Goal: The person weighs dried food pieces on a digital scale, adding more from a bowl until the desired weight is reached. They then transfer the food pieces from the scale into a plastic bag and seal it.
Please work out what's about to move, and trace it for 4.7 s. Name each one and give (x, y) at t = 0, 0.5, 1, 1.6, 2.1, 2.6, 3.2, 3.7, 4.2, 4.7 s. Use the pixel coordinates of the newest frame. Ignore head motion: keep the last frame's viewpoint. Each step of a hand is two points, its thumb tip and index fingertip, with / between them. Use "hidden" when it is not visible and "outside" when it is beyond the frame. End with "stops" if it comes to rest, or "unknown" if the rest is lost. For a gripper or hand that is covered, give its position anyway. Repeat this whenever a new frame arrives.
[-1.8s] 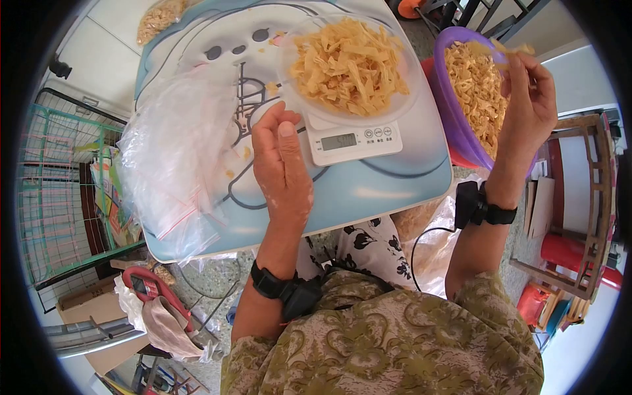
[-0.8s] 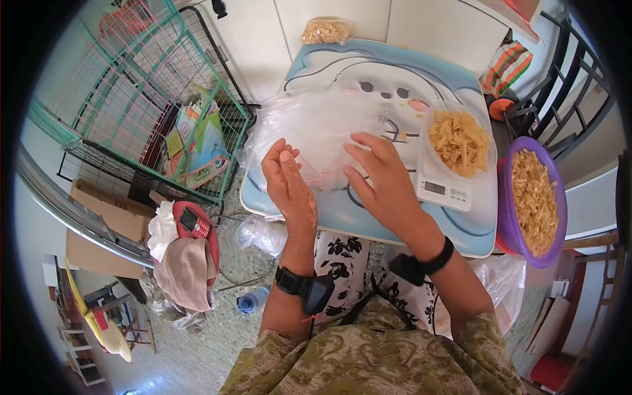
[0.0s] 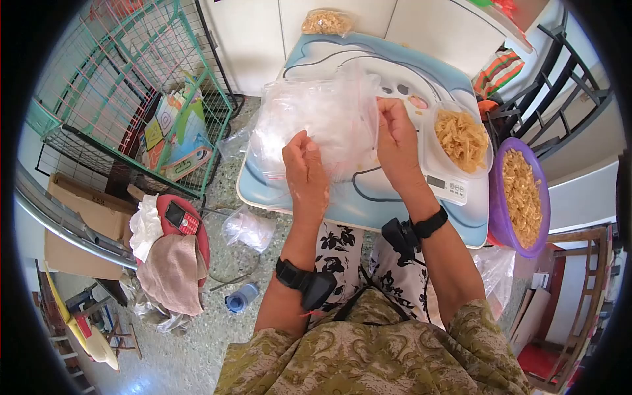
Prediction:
clear zip bag with red seal: (351, 118) (413, 145) (398, 183) (404, 200) (415, 183) (423, 183) (413, 194) (410, 197) (384, 190) (389, 197)
left hand: (311, 142)/(306, 133) (327, 140)/(320, 124) (405, 178)/(395, 176) (409, 181)/(404, 183) (393, 173)/(388, 167) (409, 181)/(405, 174) (416, 182)/(404, 163) (364, 153)/(366, 159) (340, 146)/(349, 157) (339, 141)/(349, 149)
right hand: (373, 112)/(373, 113) (416, 157)/(411, 148) (405, 198)/(410, 195) (427, 199)/(420, 200) (442, 196)/(450, 184) (413, 230)/(420, 206) (414, 221)/(414, 216) (471, 200)/(440, 206) (462, 188)/(450, 175) (433, 203)/(414, 195)

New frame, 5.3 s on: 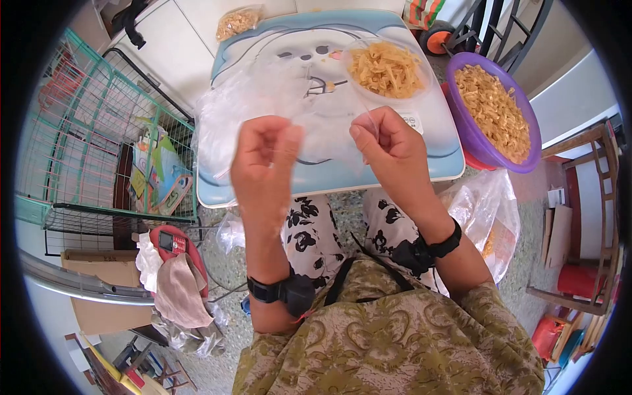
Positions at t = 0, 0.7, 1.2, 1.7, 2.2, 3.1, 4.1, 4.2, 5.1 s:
clear zip bag with red seal: (324, 128) (334, 132) (331, 140) (318, 141) (334, 126) stops
left hand: (298, 130)/(285, 126) (312, 125)/(301, 127) (307, 125)/(298, 129) (292, 120)/(285, 126) (315, 104)/(305, 108) (323, 103)/(317, 108) (317, 107)/(312, 112) stops
right hand: (355, 130)/(360, 130) (361, 136)/(370, 123) (337, 184)/(344, 171) (404, 103)/(406, 76) (392, 78)/(396, 45) (391, 79)/(375, 40) (406, 58)/(401, 48) (406, 50)/(405, 40) (396, 75)/(393, 45)

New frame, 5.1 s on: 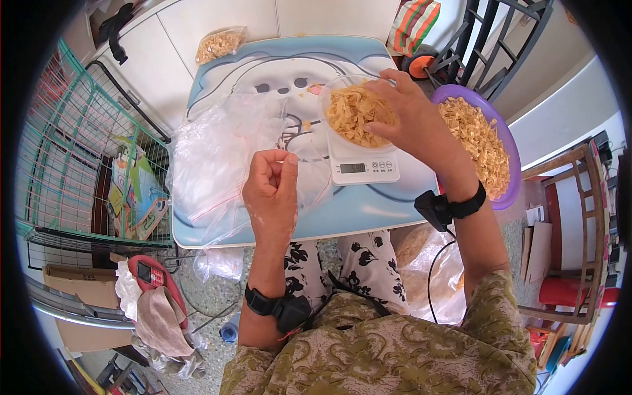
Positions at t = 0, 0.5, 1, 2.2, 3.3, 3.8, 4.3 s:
clump of dried yellow food strips: hidden (371, 98) (403, 73) (386, 97) (394, 81) (399, 82) (385, 99)
right hand: (374, 121)/(374, 87) (384, 103)/(383, 89) (403, 65)/(402, 58) (377, 97)/(382, 78) (397, 79)/(396, 70) (402, 76)/(401, 67) (384, 97)/(380, 83)

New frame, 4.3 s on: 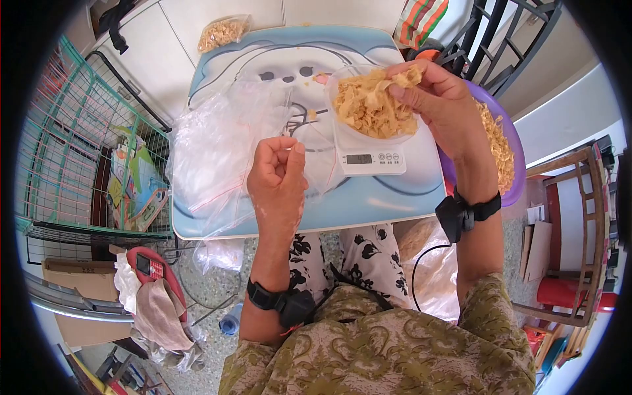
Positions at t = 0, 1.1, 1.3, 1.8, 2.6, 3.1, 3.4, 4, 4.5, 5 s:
clear zip bag with red seal: (313, 168) (314, 174) (316, 177) (316, 178) (316, 178) (306, 177) (308, 182) (309, 189) (300, 186) (312, 179)
clump of dried yellow food strips: (397, 89) (318, 162) (322, 166) (321, 168) (322, 181) (309, 172) (315, 189) (305, 193) (297, 198) (309, 184)
left hand: (300, 143)/(295, 143) (296, 148)/(300, 146) (296, 152)/(306, 154) (302, 153)/(312, 155) (305, 155)/(307, 149) (288, 154)/(288, 146) (297, 157)/(297, 148) (299, 157)/(297, 147) (283, 152)/(281, 143) (289, 156)/(287, 146)
right hand: (397, 86)/(392, 72) (336, 168)/(327, 152) (337, 168)/(328, 153) (333, 169)/(328, 160) (332, 177)/(321, 170) (316, 171)/(307, 158) (314, 172)/(320, 170) (318, 217)/(311, 191) (317, 199)/(315, 184) (331, 195)/(319, 173)

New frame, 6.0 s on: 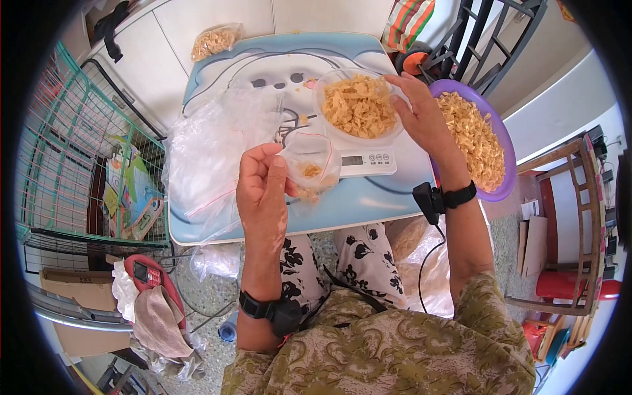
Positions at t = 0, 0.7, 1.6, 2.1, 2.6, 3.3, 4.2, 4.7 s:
clump of dried yellow food strips: hidden hidden hidden hidden hidden hidden (365, 85) (373, 68)
right hand: (395, 96)/(393, 75) (375, 103)/(369, 90) (379, 91)/(370, 74) (376, 112)/(362, 72) (338, 111)/(303, 97) (345, 120)/(336, 111) (363, 81)/(362, 73) (371, 64)/(373, 58)

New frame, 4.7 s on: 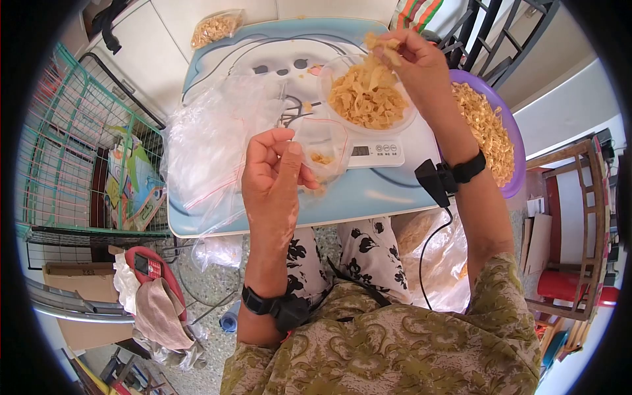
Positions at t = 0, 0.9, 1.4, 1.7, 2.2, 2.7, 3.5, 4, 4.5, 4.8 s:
clear zip bag with red seal: (321, 154) (323, 155) (322, 154) (325, 153) (324, 153) (322, 158) (315, 175) stops
clump of dried yellow food strips: (319, 169) (322, 169) (321, 169) (323, 167) (322, 168) (315, 186) hidden hidden hidden hidden
clump of dried yellow food strips: (381, 53) (365, 86) (376, 82) (386, 53) (395, 45) (329, 122) (313, 172) (319, 182) (314, 176) (314, 184)
right hand: (379, 49)/(382, 43) (381, 103)/(360, 84) (384, 86)/(379, 80) (398, 60)/(396, 53) (413, 48)/(408, 38) (348, 128)/(343, 115) (337, 173)/(331, 166) (334, 172)/(330, 167) (323, 184)/(314, 157) (318, 167)/(327, 165)

